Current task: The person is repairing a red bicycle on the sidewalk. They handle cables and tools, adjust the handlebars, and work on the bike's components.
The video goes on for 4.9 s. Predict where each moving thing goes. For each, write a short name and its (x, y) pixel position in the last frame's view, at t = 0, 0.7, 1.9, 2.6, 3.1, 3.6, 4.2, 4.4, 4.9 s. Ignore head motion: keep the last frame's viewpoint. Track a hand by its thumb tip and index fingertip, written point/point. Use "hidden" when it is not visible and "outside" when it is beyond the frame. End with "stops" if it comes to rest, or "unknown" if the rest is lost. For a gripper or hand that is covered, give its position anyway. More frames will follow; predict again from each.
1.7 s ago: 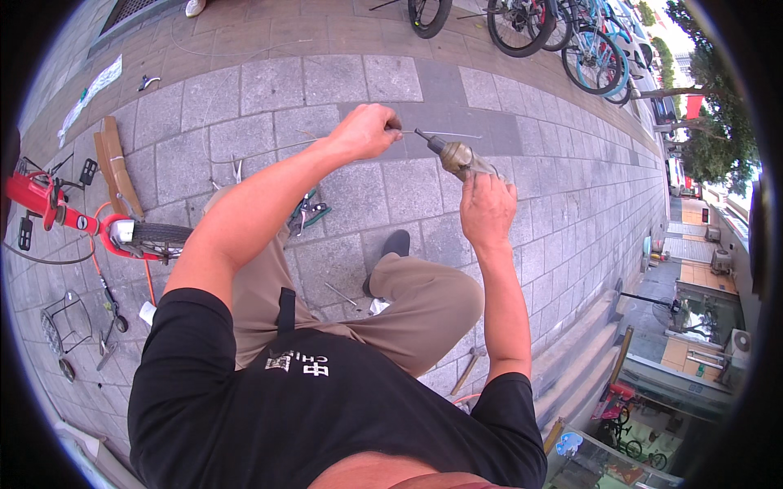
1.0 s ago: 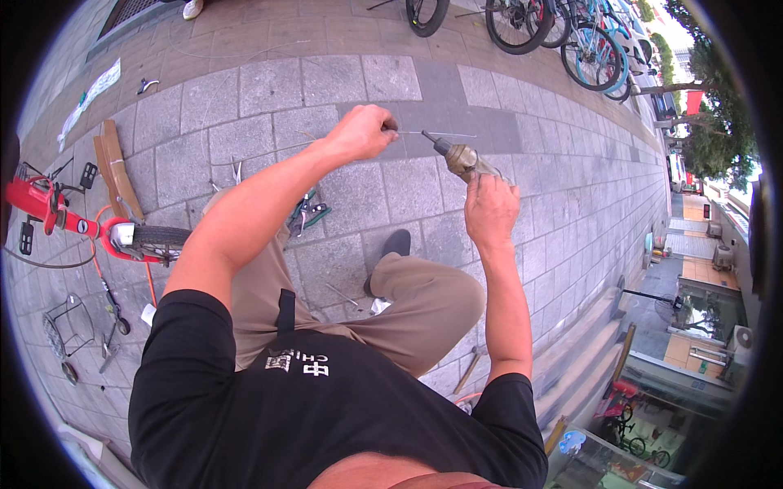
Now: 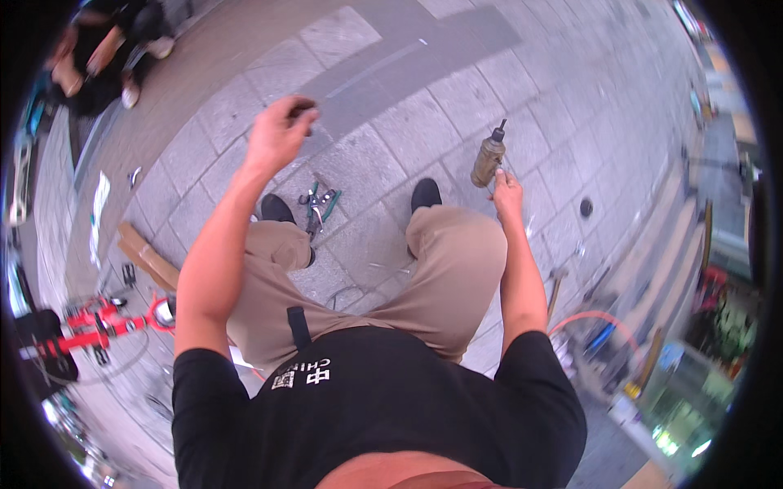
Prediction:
plastic oil bottle with nozzle: (488, 158) (509, 238) hidden hidden hidden hidden hidden hidden hidden
brake cable with gray housing: (328, 98) (304, 79) (180, 4) (182, 95) (132, 79) (61, 230) (65, 330) (69, 359) (61, 361)
left hand: (314, 114)/(313, 107) (295, 84)/(290, 70) unknown
right hand: (501, 170)/(495, 174) (492, 241)/(484, 240) (457, 59)/(468, 46) (480, 91)/(481, 88) (164, 83)/(165, 63) (92, 202)/(93, 165) (76, 307)/(70, 282) (75, 340)/(66, 320) (61, 333)/(53, 312)

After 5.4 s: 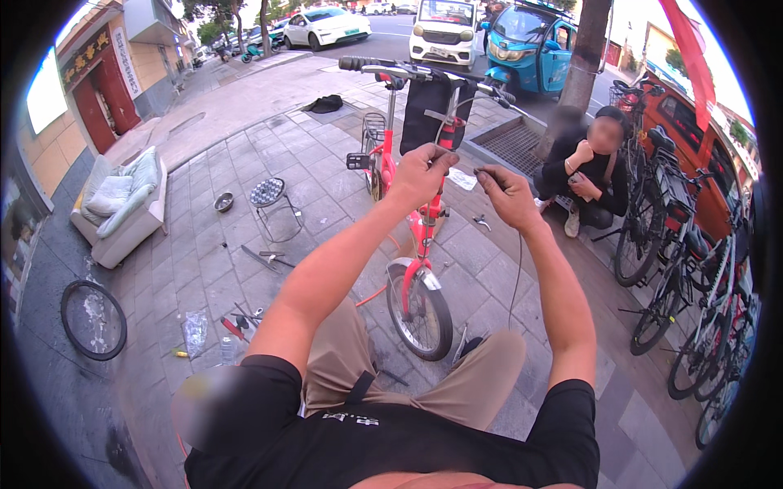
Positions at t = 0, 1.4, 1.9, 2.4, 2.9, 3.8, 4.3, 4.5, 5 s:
brake cable with gray housing: (520, 242) (499, 177) (487, 170) (499, 183) (487, 176) (484, 170) (482, 167) (468, 141) (471, 151)
red folding bicycle: (420, 226) (415, 211) stops
left hand: (455, 159)/(452, 162) (390, 83)/(394, 72) (390, 85)/(392, 72) (391, 84)/(394, 67) (393, 84)/(395, 71) (393, 81)/(395, 70) (402, 88)/(405, 71) (396, 87)/(402, 71) (395, 84)/(403, 71)
right hand: (481, 177)/(477, 169) (429, 77)/(427, 73) (414, 74)/(411, 74) (410, 74)/(409, 74) (412, 79)/(415, 80) (430, 81)/(437, 85) (430, 89)/(424, 66) (427, 88)/(420, 71) (432, 90)/(429, 82)

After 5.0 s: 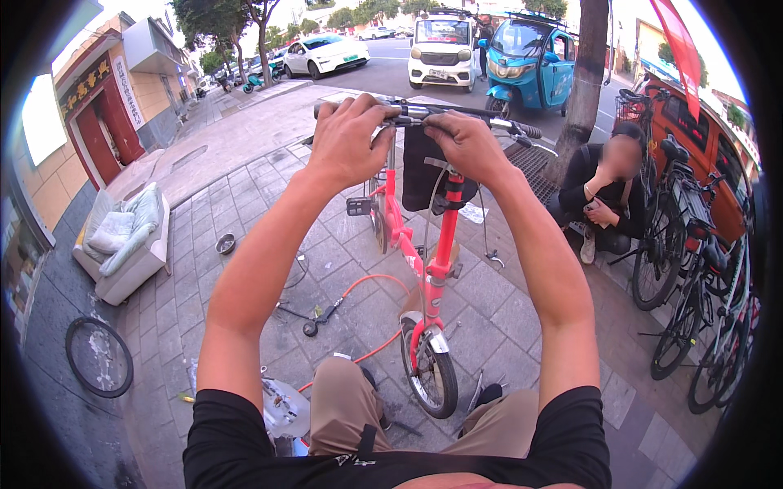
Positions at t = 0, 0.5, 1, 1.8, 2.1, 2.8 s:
brake cable with gray housing: (482, 208) (459, 150) (476, 202) (480, 182) (477, 194) (473, 213)
left hand: (387, 131)/(395, 115) (387, 130)/(395, 114) (386, 129)/(394, 114) (389, 124)/(386, 111) (374, 123)/(368, 112) (360, 114)/(355, 109)
right hand: (432, 134)/(428, 123) (427, 134)/(424, 118) (421, 129)/(421, 118) (498, 205)/(501, 185) (484, 223)/(483, 216) (483, 254)/(482, 248)

